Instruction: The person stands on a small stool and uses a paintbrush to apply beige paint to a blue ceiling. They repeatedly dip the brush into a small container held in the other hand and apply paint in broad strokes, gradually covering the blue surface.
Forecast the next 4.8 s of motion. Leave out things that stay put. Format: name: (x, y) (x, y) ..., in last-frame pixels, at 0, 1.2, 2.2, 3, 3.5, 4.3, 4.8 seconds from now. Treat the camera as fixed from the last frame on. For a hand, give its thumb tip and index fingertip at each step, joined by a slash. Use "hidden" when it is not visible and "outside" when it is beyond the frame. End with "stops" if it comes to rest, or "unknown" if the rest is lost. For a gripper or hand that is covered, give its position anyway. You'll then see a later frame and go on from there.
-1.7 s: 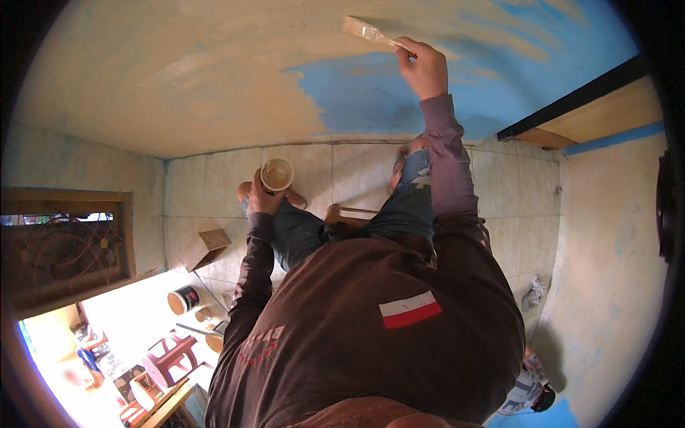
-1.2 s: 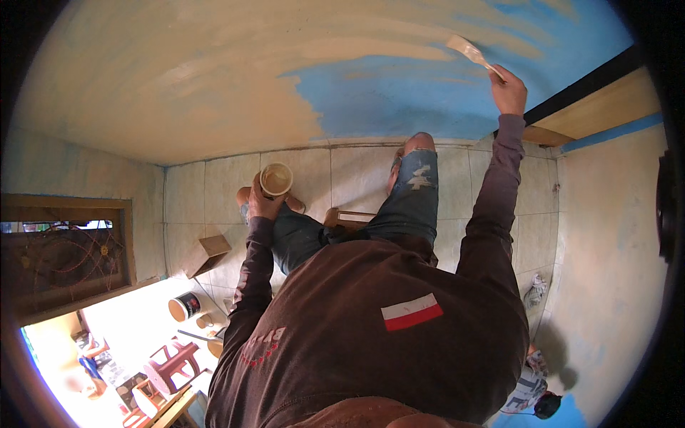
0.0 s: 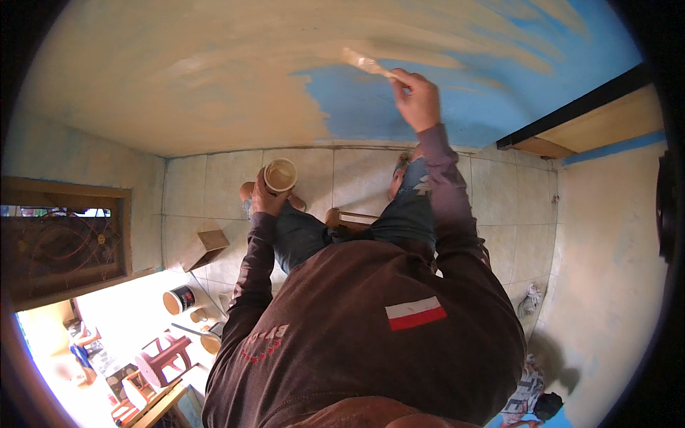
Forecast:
paint-covered paintbrush: (370, 66) (442, 80) (505, 96) (340, 63) (475, 89) (323, 76) (447, 93)
right hand: (392, 80)/(393, 72) (460, 102)/(462, 91) (511, 115)/(516, 110) (358, 73)/(358, 68) (488, 105)/(491, 100) (340, 86)/(341, 82) (456, 111)/(458, 107)

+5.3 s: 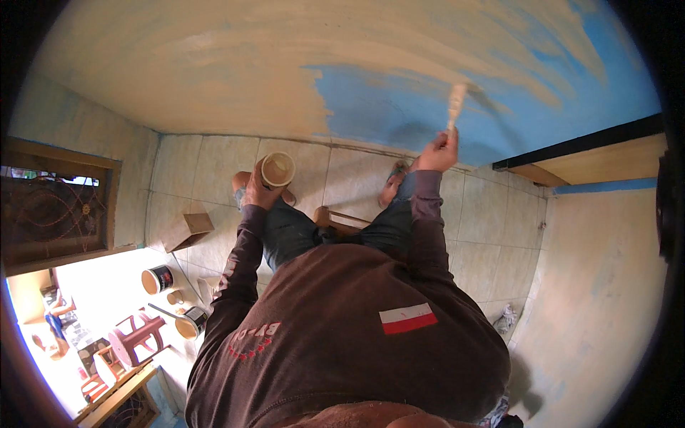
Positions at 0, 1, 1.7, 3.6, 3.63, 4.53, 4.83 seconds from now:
paint-covered paintbrush: (455, 108) (429, 70) (426, 57) (400, 112) (385, 109) (396, 91) (418, 108)
right hand: (443, 132)/(448, 125) (448, 100)/(449, 91) (443, 82)/(444, 69) (410, 130)/(415, 123) (399, 127)/(403, 120) (407, 103)/(411, 100) (415, 129)/(419, 124)

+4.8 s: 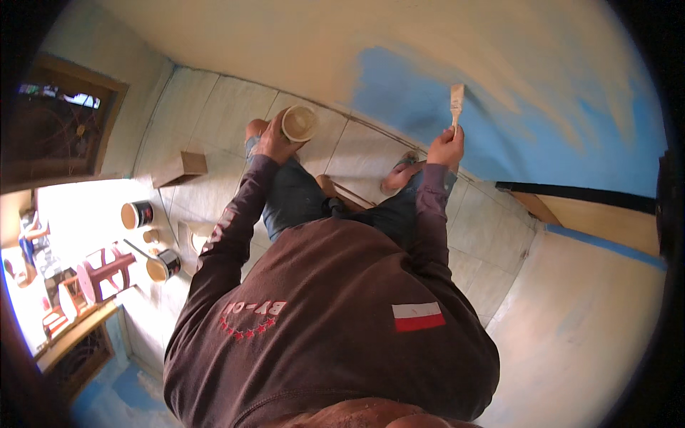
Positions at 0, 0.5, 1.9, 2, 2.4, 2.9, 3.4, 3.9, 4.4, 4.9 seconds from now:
paint-covered paintbrush: (456, 107) (329, 133) (324, 132) (325, 131) (327, 128) (365, 82) (391, 53) (462, 94) (485, 116) (499, 126)
small plastic paint cup: (300, 124) (305, 128) (306, 129) (305, 128) (300, 122) (326, 74) (336, 58) (296, 100) (280, 122) (279, 122)
left hand: (306, 139)/(288, 109) (307, 146)/(293, 111) (311, 146)/(297, 114) (311, 144)/(295, 113) (310, 139)/(289, 112) (338, 88)/(313, 65) (349, 72)/(324, 49) (305, 116)/(283, 88) (287, 137)/(268, 107) (285, 139)/(265, 108)
right hand: (448, 126)/(452, 123) (347, 142)/(348, 136) (336, 133)/(340, 132) (339, 133)/(342, 133) (350, 138)/(345, 143) (386, 102)/(380, 100) (406, 75)/(409, 70) (472, 119)/(476, 114) (494, 139)/(496, 134) (506, 147)/(509, 143)

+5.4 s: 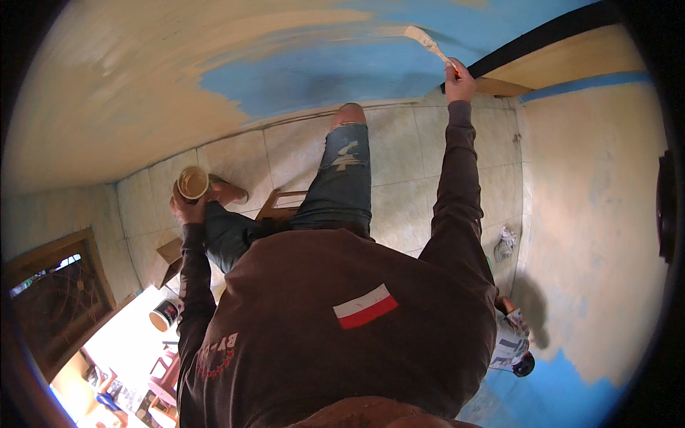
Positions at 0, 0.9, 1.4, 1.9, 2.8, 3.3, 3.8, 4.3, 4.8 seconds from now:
paint-covered paintbrush: (430, 45) (383, 60) (214, 75) (251, 57) (278, 66) (237, 72) (257, 54) (364, 42) (206, 85)
right hand: (447, 63)/(449, 58) (405, 83)/(406, 75) (239, 77)/(239, 70) (278, 62)/(278, 54) (304, 79)/(302, 71) (262, 81)/(263, 70) (281, 60)/(279, 51) (385, 56)/(386, 47) (232, 85)/(231, 78)

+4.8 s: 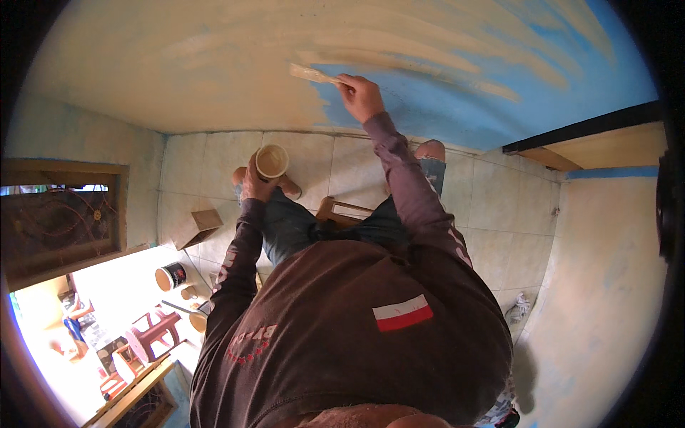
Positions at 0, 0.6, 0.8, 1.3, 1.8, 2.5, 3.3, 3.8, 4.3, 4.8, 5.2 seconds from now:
paint-covered paintbrush: (316, 76) (385, 69) (438, 79) (470, 99) (319, 61) (457, 80) (305, 71) (337, 70) (318, 84) (342, 74) (428, 86)
right hand: (340, 86)/(341, 79) (400, 80)/(400, 73) (455, 94)/(458, 87) (481, 120)/(484, 112) (337, 71)/(337, 65) (470, 94)/(472, 88) (327, 82)/(326, 75) (354, 84)/(354, 78) (337, 95)/(336, 88) (357, 82)/(358, 77) (444, 101)/(446, 95)

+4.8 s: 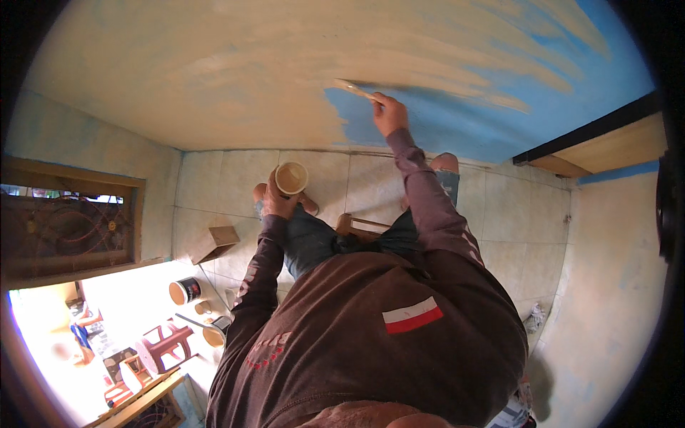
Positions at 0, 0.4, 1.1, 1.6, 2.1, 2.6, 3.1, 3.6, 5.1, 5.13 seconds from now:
paint-covered paintbrush: (359, 92) (440, 102) (419, 98) (463, 96) (509, 118) (421, 99) (476, 109) (510, 124) (347, 96) (349, 96)
right hand: (373, 100)/(374, 95) (456, 116)/(457, 110) (440, 115)/(442, 107) (477, 109)/(480, 102) (513, 138)/(517, 134) (438, 114)/(440, 107) (489, 121)/(492, 114) (519, 139)/(522, 135) (362, 101)/(363, 107) (365, 100)/(366, 106)

